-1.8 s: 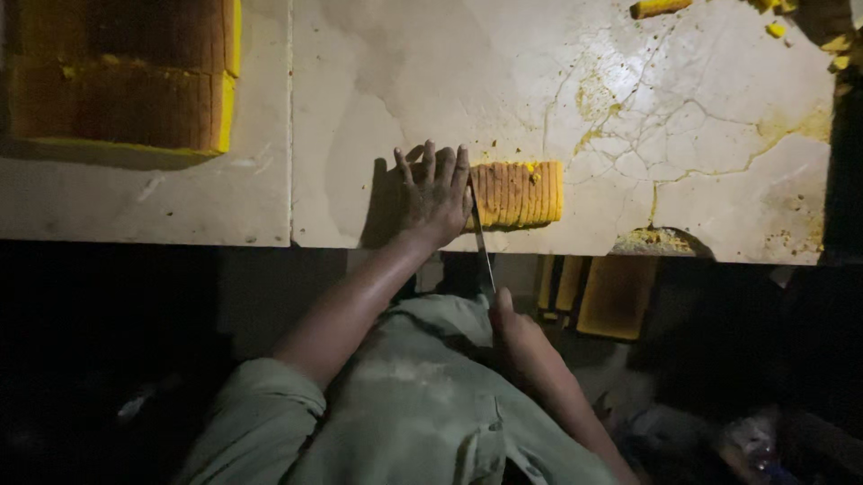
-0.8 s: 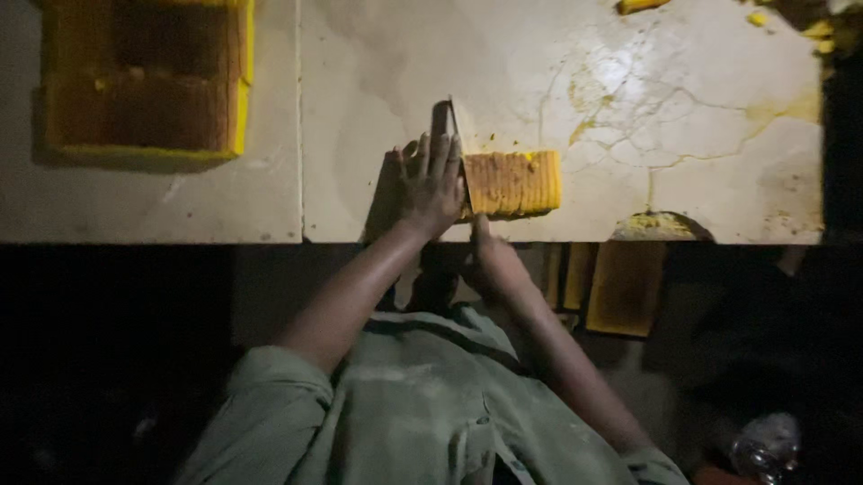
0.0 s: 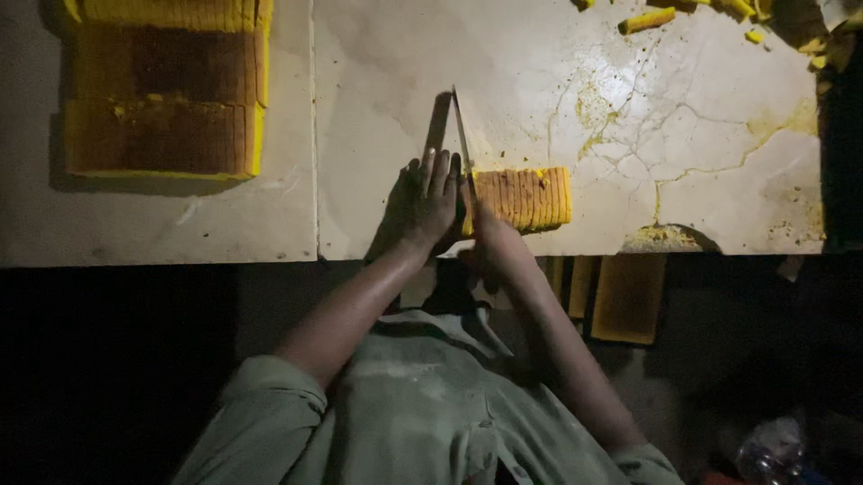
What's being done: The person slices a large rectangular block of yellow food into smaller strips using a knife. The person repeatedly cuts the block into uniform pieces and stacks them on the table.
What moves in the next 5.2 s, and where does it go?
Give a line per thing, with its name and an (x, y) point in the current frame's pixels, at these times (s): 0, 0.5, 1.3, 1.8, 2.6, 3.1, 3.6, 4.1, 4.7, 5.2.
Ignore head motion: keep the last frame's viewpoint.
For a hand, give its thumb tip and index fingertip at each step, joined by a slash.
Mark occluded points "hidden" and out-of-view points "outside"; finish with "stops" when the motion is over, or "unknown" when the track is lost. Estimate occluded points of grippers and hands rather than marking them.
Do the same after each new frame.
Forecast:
long knife: (464, 145) (461, 196) (453, 147) (451, 197) (445, 157) (456, 238) (434, 159) (447, 248) (470, 167) (588, 134)
yellow cake loaf: (507, 201) (502, 202) (502, 201) (496, 203) (493, 202) stops
yellow cake end slice: hidden hidden hidden hidden hidden hidden hidden hidden (410, 192) (413, 55)
left hand: (468, 182)/(458, 148) (461, 199)/(452, 161) (447, 194)/(443, 155) (449, 200)/(440, 159) (441, 198)/(436, 157) (439, 204)/(430, 159) (432, 195)/(420, 156) (427, 207)/(424, 167) (417, 199)/(389, 179) (439, 113)/(408, 64)
right hand: (469, 251)/(482, 211) (480, 290)/(488, 260) (461, 252)/(473, 214) (465, 297)/(473, 250) (452, 254)/(462, 233) (466, 324)/(470, 289) (428, 266)/(450, 220) (453, 329)/(460, 292) (462, 284)/(476, 240) (579, 224)/(589, 212)

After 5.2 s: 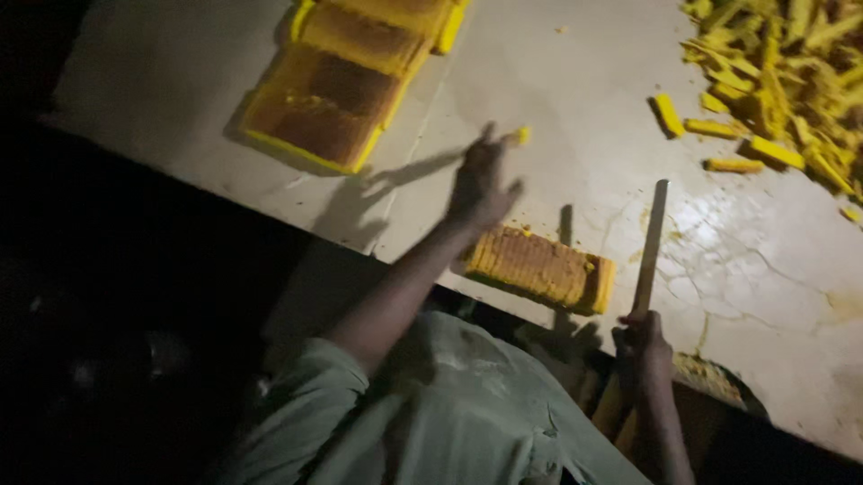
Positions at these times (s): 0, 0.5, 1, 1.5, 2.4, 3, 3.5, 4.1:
long knife: (651, 249) (500, 170) (398, 136) (417, 135) (374, 190) hidden hidden outside
yellow cake loaf: (537, 268) (433, 231) (313, 189) (304, 201) (283, 201) (205, 164) (166, 71) outside
group of three sliced cake loaves: (344, 84) (344, 84) (344, 84) (336, 78) (300, 73) (213, 35) outside outside
yellow cake end slice: (516, 137) (572, 59) stops
left hand: (520, 183)/(508, 138) (412, 265)/(392, 212) (283, 208)/(254, 150) (351, 70)/(344, 25) (301, 189)/(269, 126) (204, 194)/(181, 124) (168, 106)/(147, 32) (211, 3)/outside
right hand: (619, 330)/(632, 322) (499, 253)/(504, 247) (379, 212)/(382, 202) (395, 189)/(411, 175) (386, 188)/(400, 142) (300, 161)/(328, 120) (262, 81)/(296, 48) outside

